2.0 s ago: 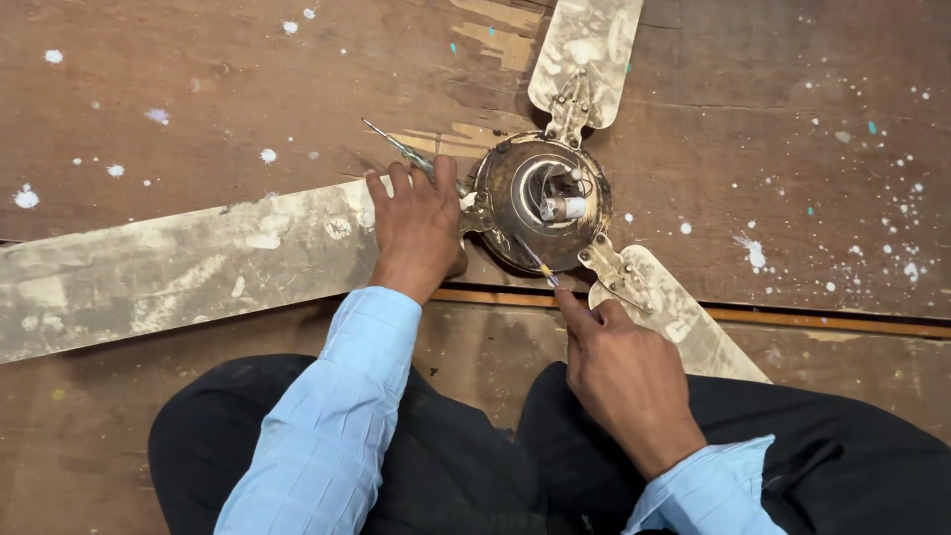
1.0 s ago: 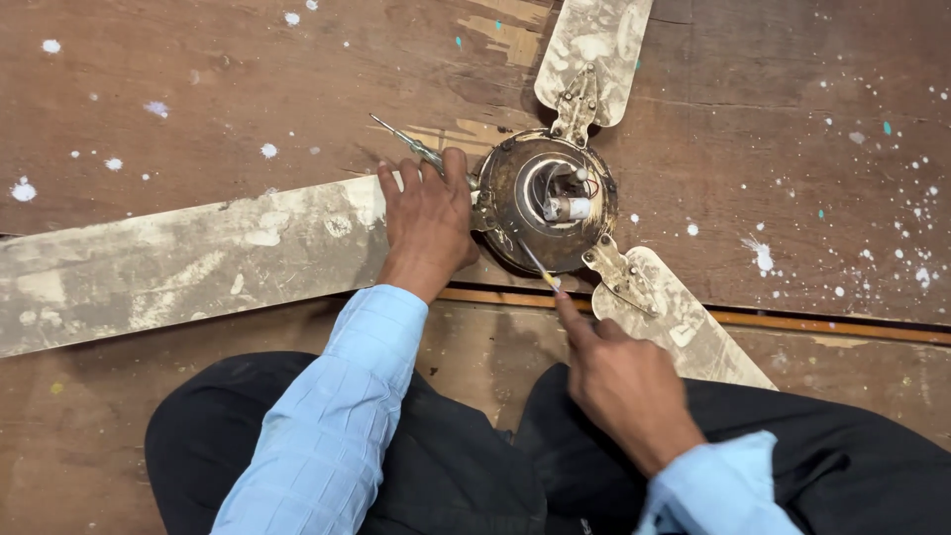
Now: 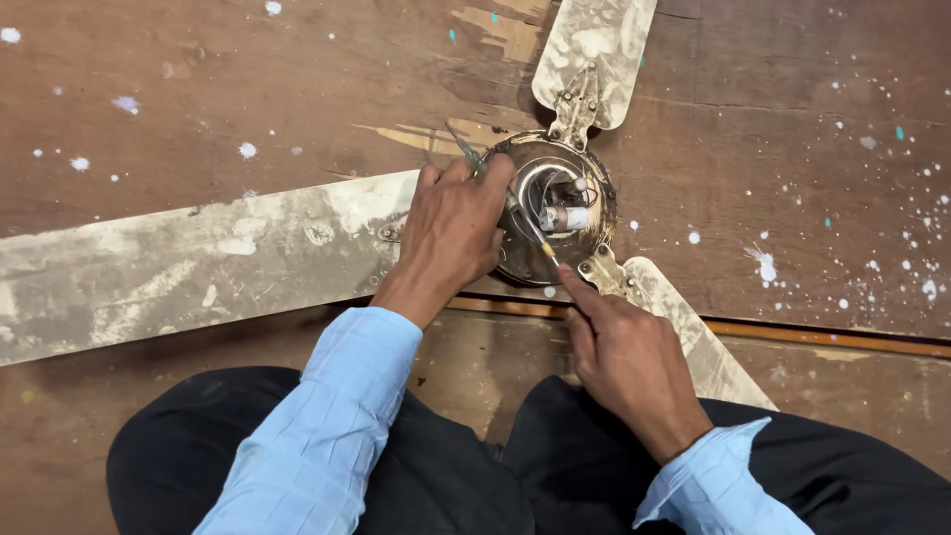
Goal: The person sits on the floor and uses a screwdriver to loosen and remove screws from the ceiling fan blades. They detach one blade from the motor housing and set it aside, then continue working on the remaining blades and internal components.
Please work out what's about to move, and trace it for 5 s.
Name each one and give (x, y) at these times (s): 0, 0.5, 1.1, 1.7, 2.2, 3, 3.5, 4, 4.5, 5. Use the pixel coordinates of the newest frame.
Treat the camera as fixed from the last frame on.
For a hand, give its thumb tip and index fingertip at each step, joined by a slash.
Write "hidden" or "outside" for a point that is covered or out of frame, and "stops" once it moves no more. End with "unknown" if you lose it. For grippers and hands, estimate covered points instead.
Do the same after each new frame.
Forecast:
purple-handled screwdriver: (557, 265) (559, 275) (551, 289) (536, 290) (523, 240) (507, 239) (506, 232) (522, 225) (521, 210) (555, 295)
left hand: (491, 230)/(503, 187) (471, 177)/(469, 137) (473, 263)/(473, 175) (433, 286)/(428, 180) (426, 242)/(437, 182) (427, 242)/(437, 180) (427, 251)/(440, 182) (428, 252)/(439, 187) (431, 233)/(444, 186) (435, 249)/(441, 179)
right hand: (570, 315)/(564, 266) (563, 319)/(560, 272) (571, 329)/(563, 291) (560, 336)/(543, 283) (537, 288)/(532, 248) (520, 281)/(518, 240) (533, 268)/(516, 237) (543, 265)/(534, 230) (539, 264)/(539, 226) (567, 331)/(565, 291)

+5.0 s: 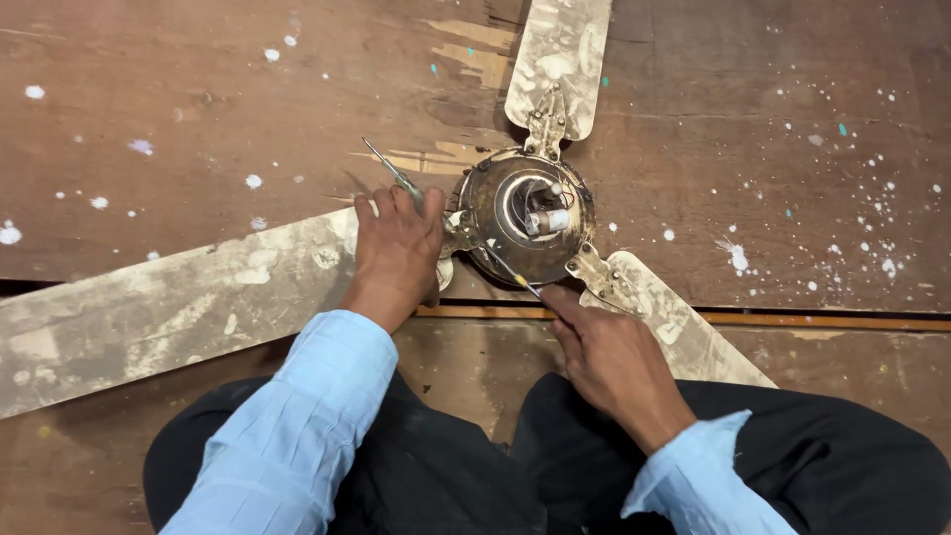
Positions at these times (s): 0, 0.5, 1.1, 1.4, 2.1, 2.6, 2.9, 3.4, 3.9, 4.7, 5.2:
purple-handled screwdriver: (536, 293) (508, 257) (517, 255) (549, 193) (535, 229) (524, 204) (515, 197) (479, 209) (450, 216) (477, 206) (458, 211)
left hand: (422, 267)/(421, 202) (424, 263)/(425, 209) (423, 284)/(424, 209) (455, 290)/(426, 204) (438, 305)/(423, 207) (430, 288)/(422, 204) (428, 272)/(422, 204) (424, 250)/(428, 191) (421, 254)/(425, 192) (419, 250)/(425, 197) (425, 255)/(427, 200)
right hand: (552, 323)/(545, 288) (524, 293)/(517, 261) (540, 287)/(527, 259) (564, 244)/(558, 208) (545, 244)/(546, 226) (545, 202)/(551, 197) (550, 189)/(546, 187) (523, 189)/(552, 195) (494, 204)/(528, 201) (520, 200)/(542, 197) (501, 199)/(523, 197)

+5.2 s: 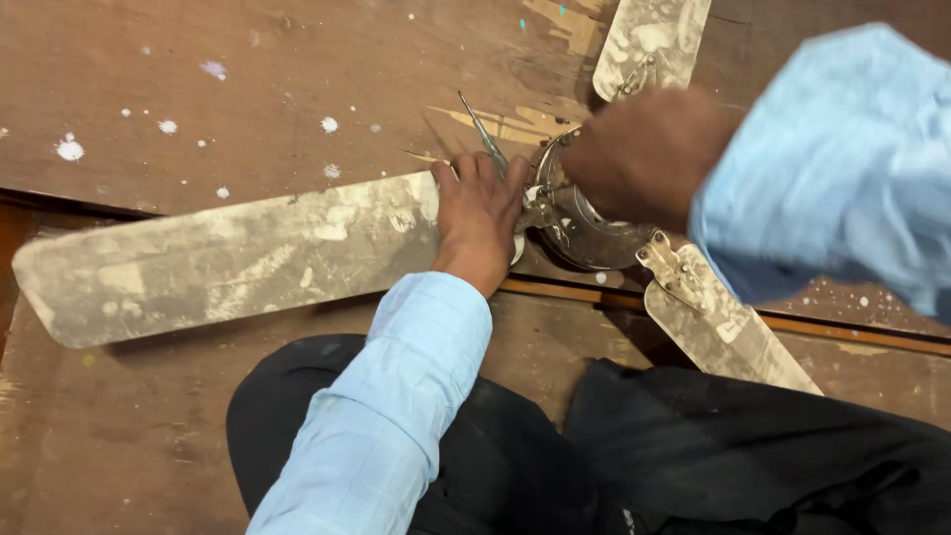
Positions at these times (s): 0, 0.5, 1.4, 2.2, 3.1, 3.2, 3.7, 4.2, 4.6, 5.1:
purple-handled screwdriver: (562, 186) (582, 194) (629, 204) (620, 207) (656, 204) (661, 185) (617, 204) (611, 193) (600, 207) (595, 222)
left hand: (499, 224)/(510, 166) (499, 222)/(512, 169) (502, 213)/(509, 156) (530, 209)/(488, 128) (496, 231)/(517, 122) (497, 257)/(517, 136) (492, 224)/(502, 137) (490, 224)/(497, 141) (487, 224)/(492, 142) (491, 216)/(497, 147)
right hand: (614, 179)/(636, 181) (639, 218)/(675, 217) (667, 200)/(711, 196) (646, 160)/(622, 151) (675, 165)/(646, 201) (691, 146)/(646, 192) (717, 181)/(666, 227) (726, 136)/(709, 198) (684, 170)/(665, 211) (659, 198)/(643, 248)

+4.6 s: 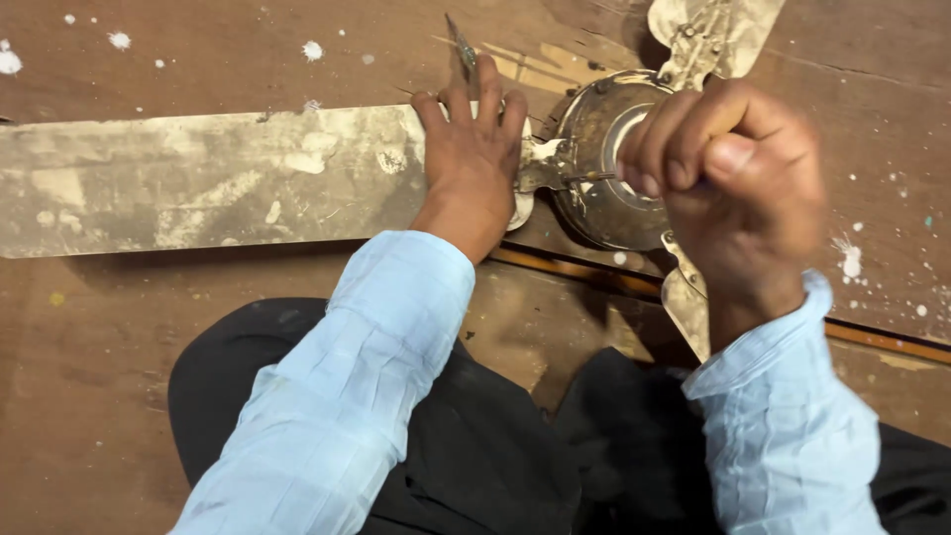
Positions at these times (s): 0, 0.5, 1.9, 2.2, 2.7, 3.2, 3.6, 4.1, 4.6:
purple-handled screwdriver: (617, 177) (608, 194) (621, 159) (602, 170) (600, 173) (599, 163) (606, 126) (598, 117) (623, 149)
left hand: (493, 181)/(507, 86) (497, 173)/(513, 92) (499, 167)/(519, 81) (502, 169)/(517, 82) (557, 155)/(570, 137) (578, 187)/(590, 169) (614, 176)/(600, 156) (615, 176)/(570, 158) (739, 209)/(777, 68)
right hand: (731, 139)/(697, 189) (692, 172)/(663, 232) (640, 149)/(683, 143) (631, 158)/(646, 133) (626, 168)/(653, 174) (645, 155)/(652, 135) (644, 234)/(645, 222) (583, 194)/(611, 180) (596, 196)/(608, 183)

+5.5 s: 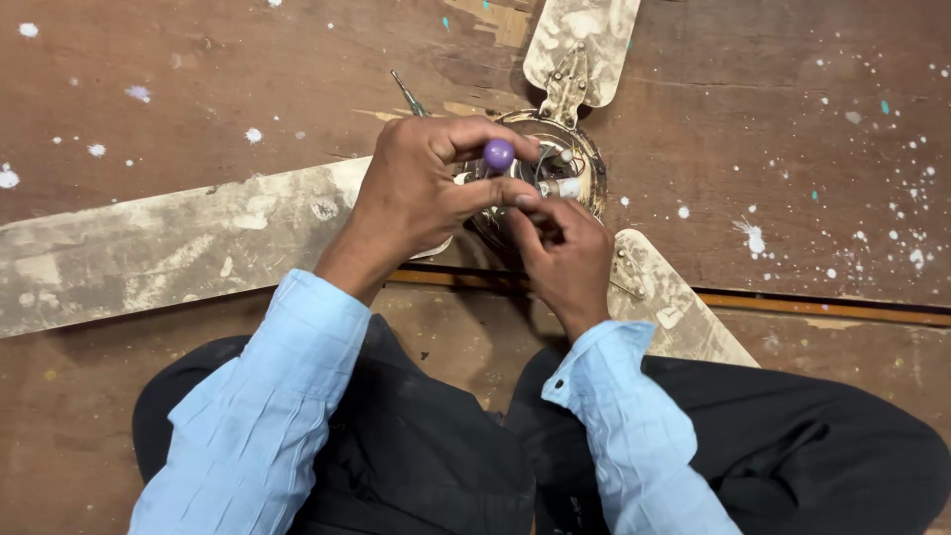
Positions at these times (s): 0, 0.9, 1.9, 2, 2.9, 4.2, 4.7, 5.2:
purple-handled screwdriver: (498, 163) (511, 153) (511, 156) (509, 155) (518, 153) (504, 142) (493, 137) (518, 157)
left hand: (529, 190)/(528, 151) (494, 168)/(528, 114) (526, 180)/(512, 137) (528, 180)/(499, 141) (507, 185)/(533, 108) (495, 163)/(526, 108) (511, 166)/(472, 127) (526, 187)/(497, 137)
right hand: (511, 215)/(523, 205) (496, 185)/(496, 165) (502, 207)/(506, 193) (498, 214)/(506, 196) (488, 209)/(495, 194) (479, 204)/(492, 193) (486, 234)/(507, 206) (479, 210)/(499, 208)

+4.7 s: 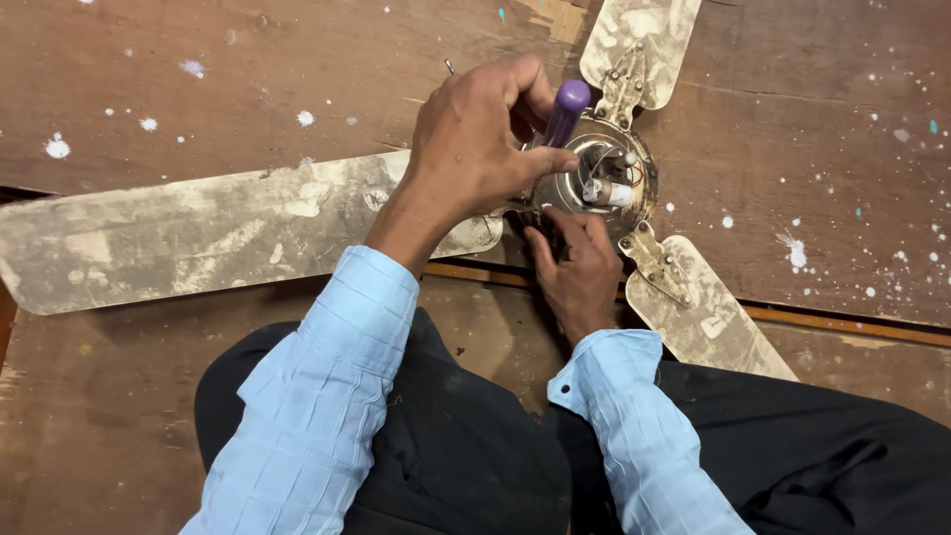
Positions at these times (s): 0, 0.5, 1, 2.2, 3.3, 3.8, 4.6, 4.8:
purple-handled screwdriver: (557, 134) (570, 156) (570, 147) (567, 158) (576, 192) (657, 226) (655, 218) (672, 208)
left hand: (571, 164)/(537, 123) (585, 185)/(562, 134) (576, 165)/(621, 107) (600, 190)/(572, 130) (482, 193)/(502, 179) (497, 192)/(502, 190) (520, 187)/(503, 180) (533, 165)/(511, 168)
right hand: (528, 230)/(551, 204) (520, 206)/(539, 206) (522, 200)/(536, 192) (552, 181)/(563, 165) (587, 199)/(589, 171) (688, 251)/(692, 211) (684, 242)/(691, 218) (700, 235)/(701, 214)

